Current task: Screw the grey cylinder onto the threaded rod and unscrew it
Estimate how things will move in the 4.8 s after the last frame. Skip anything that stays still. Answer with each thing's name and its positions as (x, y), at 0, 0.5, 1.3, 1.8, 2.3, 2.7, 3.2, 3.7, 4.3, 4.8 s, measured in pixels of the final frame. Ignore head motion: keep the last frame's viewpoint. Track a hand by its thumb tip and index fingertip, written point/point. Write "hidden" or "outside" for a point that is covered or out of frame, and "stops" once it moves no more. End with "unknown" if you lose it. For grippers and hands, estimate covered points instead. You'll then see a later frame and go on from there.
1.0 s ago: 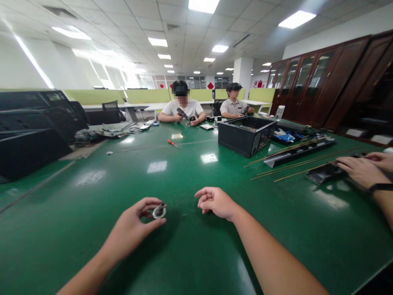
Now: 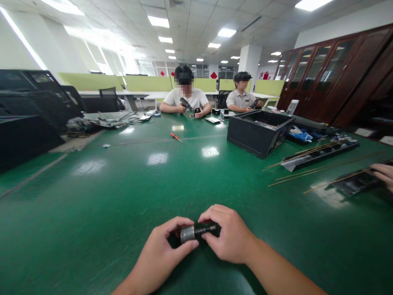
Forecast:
right hand: (206, 237)/(199, 228) (201, 240)/(196, 234) (200, 239)/(198, 237) (201, 238)/(198, 239) (201, 238)/(199, 238) (201, 238)/(200, 238) (202, 239)/(200, 236) (202, 237)/(200, 236) stops

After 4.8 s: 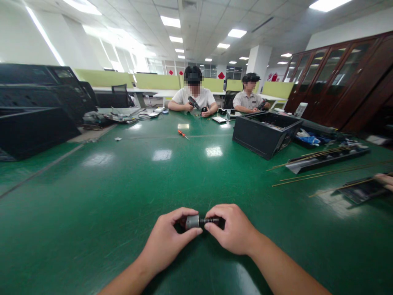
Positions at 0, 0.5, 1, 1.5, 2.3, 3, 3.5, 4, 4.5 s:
dark coil spring: (211, 220) (211, 219) (212, 217) (213, 216) (213, 215) (214, 214) (216, 214) (218, 213) (219, 213)
left hand: (199, 229)/(199, 217) (199, 228)/(198, 216) (198, 227)/(197, 215) (198, 225)/(196, 214) (197, 224)/(196, 213) stops
right hand: (208, 226)/(206, 226) (208, 225)/(207, 224) (209, 223)/(208, 223) (210, 222)/(208, 221) (210, 221)/(208, 221) (210, 219)/(210, 219) (212, 219)/(210, 218) (214, 218)/(213, 219) (215, 218)/(214, 218)

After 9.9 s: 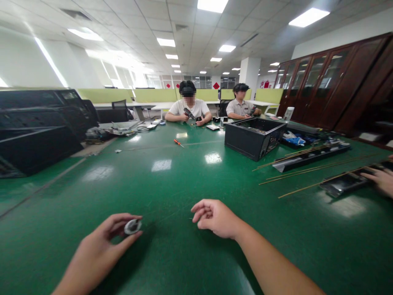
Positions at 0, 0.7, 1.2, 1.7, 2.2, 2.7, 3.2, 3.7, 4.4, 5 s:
grey metal cylinder with black shaft: (132, 227) (190, 212) (191, 212) (191, 211) (191, 211) (191, 212) (192, 212) (191, 214) (187, 214) (185, 215)
left hand: (144, 228)/(139, 219) (193, 219)/(193, 206) (195, 217)/(194, 209) (196, 216)/(195, 208) (196, 217)/(195, 209) (196, 218)/(196, 209) (195, 218)/(195, 210) (195, 218)/(194, 211) (192, 219)/(189, 211) (190, 220)/(187, 211)
right hand: (198, 229)/(192, 214) (202, 224)/(197, 209) (198, 215)/(196, 212) (199, 213)/(198, 211) (199, 213)/(198, 213) (200, 214)/(198, 214) (200, 215)/(199, 214) (200, 215)/(199, 214) (198, 215)/(195, 214) (196, 216)/(194, 215)

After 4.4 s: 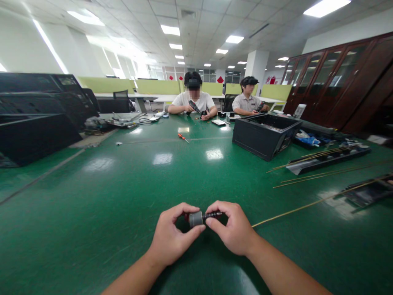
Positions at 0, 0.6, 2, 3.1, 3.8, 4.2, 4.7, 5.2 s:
right hand: (208, 220)/(206, 220) (208, 222)/(205, 221) (210, 224)/(207, 222) (211, 223)/(208, 222) (213, 221)/(209, 219) (214, 220)/(210, 218) (214, 219)/(211, 217) (216, 217)/(212, 215)

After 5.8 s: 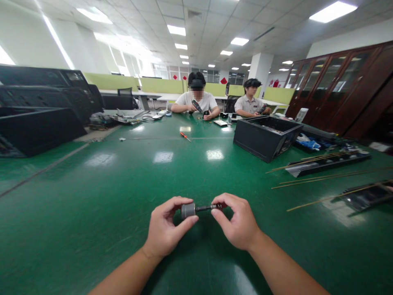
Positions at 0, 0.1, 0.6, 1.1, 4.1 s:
dark coil spring: (217, 206) (217, 207) (218, 205) (219, 205) (184, 214)
left hand: (195, 216)/(192, 204) (195, 216)/(192, 204) (195, 216)/(192, 204) (195, 216)/(191, 204) (190, 222)/(193, 215)
right hand: (215, 212)/(212, 211) (215, 211)/(212, 210) (216, 210)/(213, 209) (217, 209)/(213, 207) (202, 209)/(203, 221)

